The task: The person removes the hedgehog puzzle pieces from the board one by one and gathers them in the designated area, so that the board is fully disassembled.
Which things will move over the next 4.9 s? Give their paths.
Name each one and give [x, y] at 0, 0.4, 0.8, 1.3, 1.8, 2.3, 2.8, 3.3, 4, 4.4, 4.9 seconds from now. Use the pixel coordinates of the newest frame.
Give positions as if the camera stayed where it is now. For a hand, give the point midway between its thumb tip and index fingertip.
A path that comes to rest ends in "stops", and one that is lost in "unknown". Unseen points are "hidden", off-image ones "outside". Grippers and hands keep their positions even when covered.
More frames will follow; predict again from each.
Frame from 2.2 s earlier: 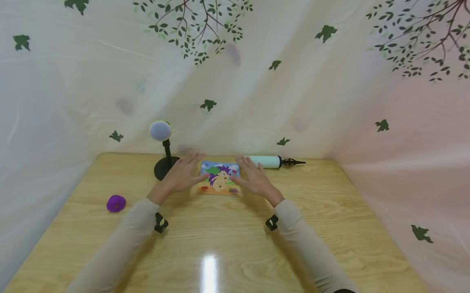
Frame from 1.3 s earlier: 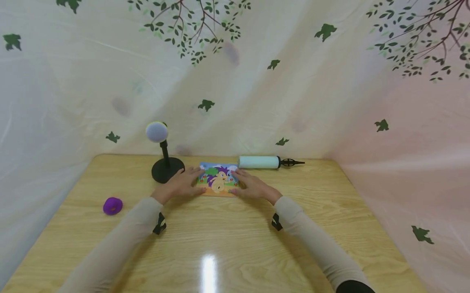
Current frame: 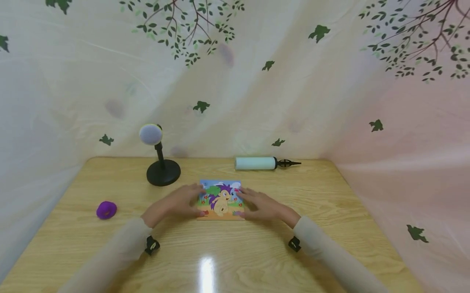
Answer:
left hand: [207, 202] [209, 208] stops
right hand: [239, 202] [243, 210] [243, 211] [241, 206] [237, 194] stops

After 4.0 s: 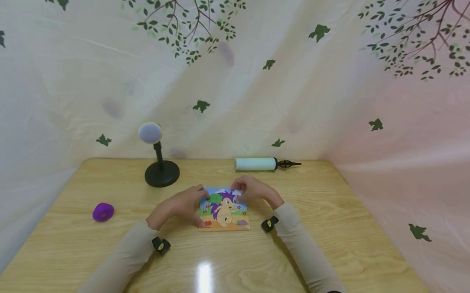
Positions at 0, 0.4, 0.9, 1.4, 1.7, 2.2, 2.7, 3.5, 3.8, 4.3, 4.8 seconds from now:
puzzle piece with pink butterfly: [237, 195] [237, 195] [237, 195] [237, 195] [237, 195] [237, 195] [237, 195] [237, 194] [237, 193] [240, 192] [266, 186]
right hand: [235, 196] [235, 196] [235, 196] [235, 196] [235, 195] [234, 196] [234, 197] [232, 197] [232, 197] [238, 193] [264, 186]

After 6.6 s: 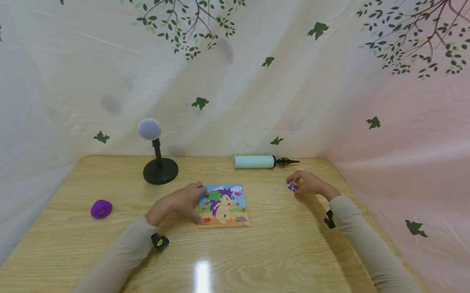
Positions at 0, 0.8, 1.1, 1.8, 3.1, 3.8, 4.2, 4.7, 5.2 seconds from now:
right hand: [291, 187] [263, 181] [245, 185] [225, 194] stops

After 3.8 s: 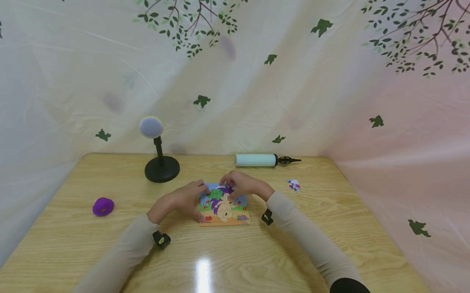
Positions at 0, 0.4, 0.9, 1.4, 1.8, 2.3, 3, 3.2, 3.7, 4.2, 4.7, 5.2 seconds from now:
puzzle piece with purple spikes: [224, 190] [224, 190] [224, 190] [224, 190] [225, 189] [231, 187] [264, 181] [271, 181] [277, 183] stops
right hand: [225, 192] [225, 192] [224, 192] [225, 192] [226, 191] [234, 187] [266, 180] [273, 181] [278, 183] stops

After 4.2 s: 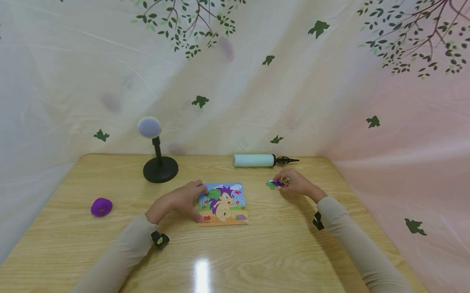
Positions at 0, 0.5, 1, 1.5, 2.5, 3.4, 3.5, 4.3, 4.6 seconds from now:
right hand: [277, 185] [278, 186] [278, 186] [274, 184] [216, 191] [210, 193] stops

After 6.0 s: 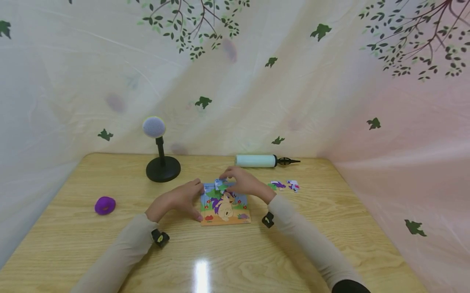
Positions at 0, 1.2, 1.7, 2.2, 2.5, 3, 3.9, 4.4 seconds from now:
puzzle piece with blue sky and green tree: [220, 186] [261, 186] stops
right hand: [223, 185] [263, 185] [262, 185] [263, 186] [264, 186] [262, 186] [240, 197] [233, 203]

